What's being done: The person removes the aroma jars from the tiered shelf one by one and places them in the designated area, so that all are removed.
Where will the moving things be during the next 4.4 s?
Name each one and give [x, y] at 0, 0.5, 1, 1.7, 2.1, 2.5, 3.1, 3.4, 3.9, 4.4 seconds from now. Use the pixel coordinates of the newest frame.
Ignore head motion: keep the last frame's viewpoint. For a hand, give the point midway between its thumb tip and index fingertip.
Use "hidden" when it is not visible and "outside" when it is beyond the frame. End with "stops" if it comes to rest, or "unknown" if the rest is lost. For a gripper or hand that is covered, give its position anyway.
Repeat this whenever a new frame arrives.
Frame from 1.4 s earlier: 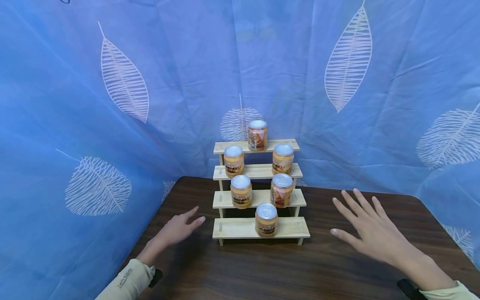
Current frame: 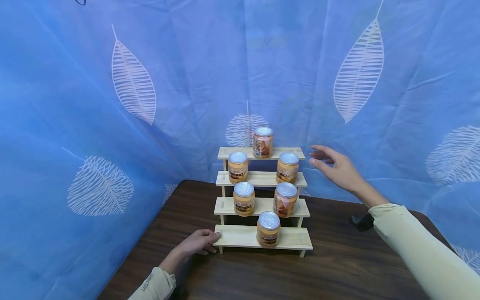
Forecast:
aroma jar with pink-orange label: [263, 142] [263, 142] [263, 142] [263, 142] [263, 143] [263, 143] [264, 143] [265, 139] [282, 135] [318, 143]
right hand: [316, 153] [302, 144] [290, 142] [272, 137] [267, 136] [265, 135] [264, 135] [266, 130] [284, 126] [320, 134]

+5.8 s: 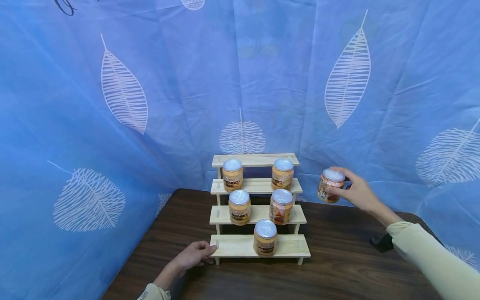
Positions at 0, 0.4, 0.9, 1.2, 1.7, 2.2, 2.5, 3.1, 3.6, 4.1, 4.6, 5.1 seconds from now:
aroma jar with pink-orange label: [331, 186] [324, 195] [318, 201] [318, 204] [315, 207] [313, 211] [313, 213] stops
right hand: [334, 177] [328, 187] [320, 194] [320, 196] [318, 199] [315, 204] [314, 206] [314, 208] [317, 205] [321, 179] [314, 158] [293, 155]

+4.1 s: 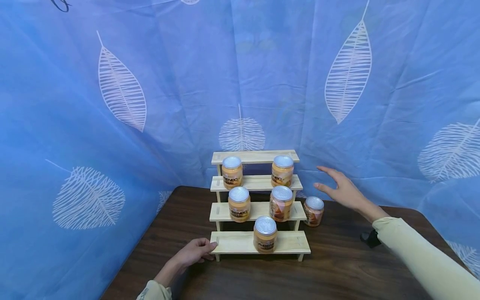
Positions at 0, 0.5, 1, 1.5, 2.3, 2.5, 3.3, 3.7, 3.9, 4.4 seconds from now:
right hand: [321, 176] [314, 155] [292, 152] [269, 149] [246, 153] [242, 155] [235, 161] [235, 163] [233, 164] [232, 166]

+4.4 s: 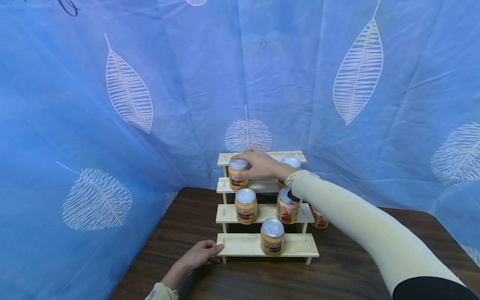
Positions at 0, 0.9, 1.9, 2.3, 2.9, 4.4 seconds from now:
orange aroma jar with silver lid: [239, 175] [247, 168] [277, 145] [303, 144] [337, 155] [351, 200]
right hand: [239, 168] [246, 161] [277, 136] [304, 134] [340, 144] [354, 192]

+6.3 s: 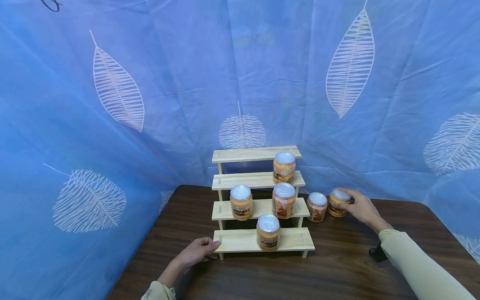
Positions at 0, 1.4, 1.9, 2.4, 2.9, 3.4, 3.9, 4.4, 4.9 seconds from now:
right hand: [341, 196] [330, 170] [320, 157] [309, 154] [297, 158] [290, 161] stops

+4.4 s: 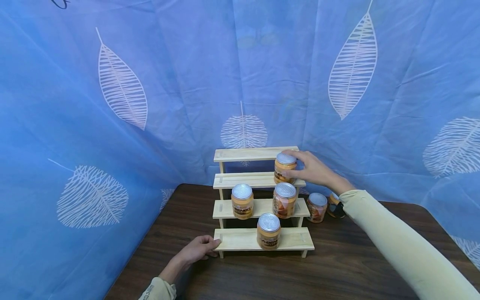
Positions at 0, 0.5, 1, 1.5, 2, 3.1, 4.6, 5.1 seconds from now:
orange aroma jar with silver lid: [285, 168] [286, 168] [292, 164] [304, 163] [322, 165] [337, 205] [331, 230] [330, 230]
right hand: [288, 162] [290, 162] [295, 157] [308, 156] [325, 158] [342, 198] [335, 224] [336, 224]

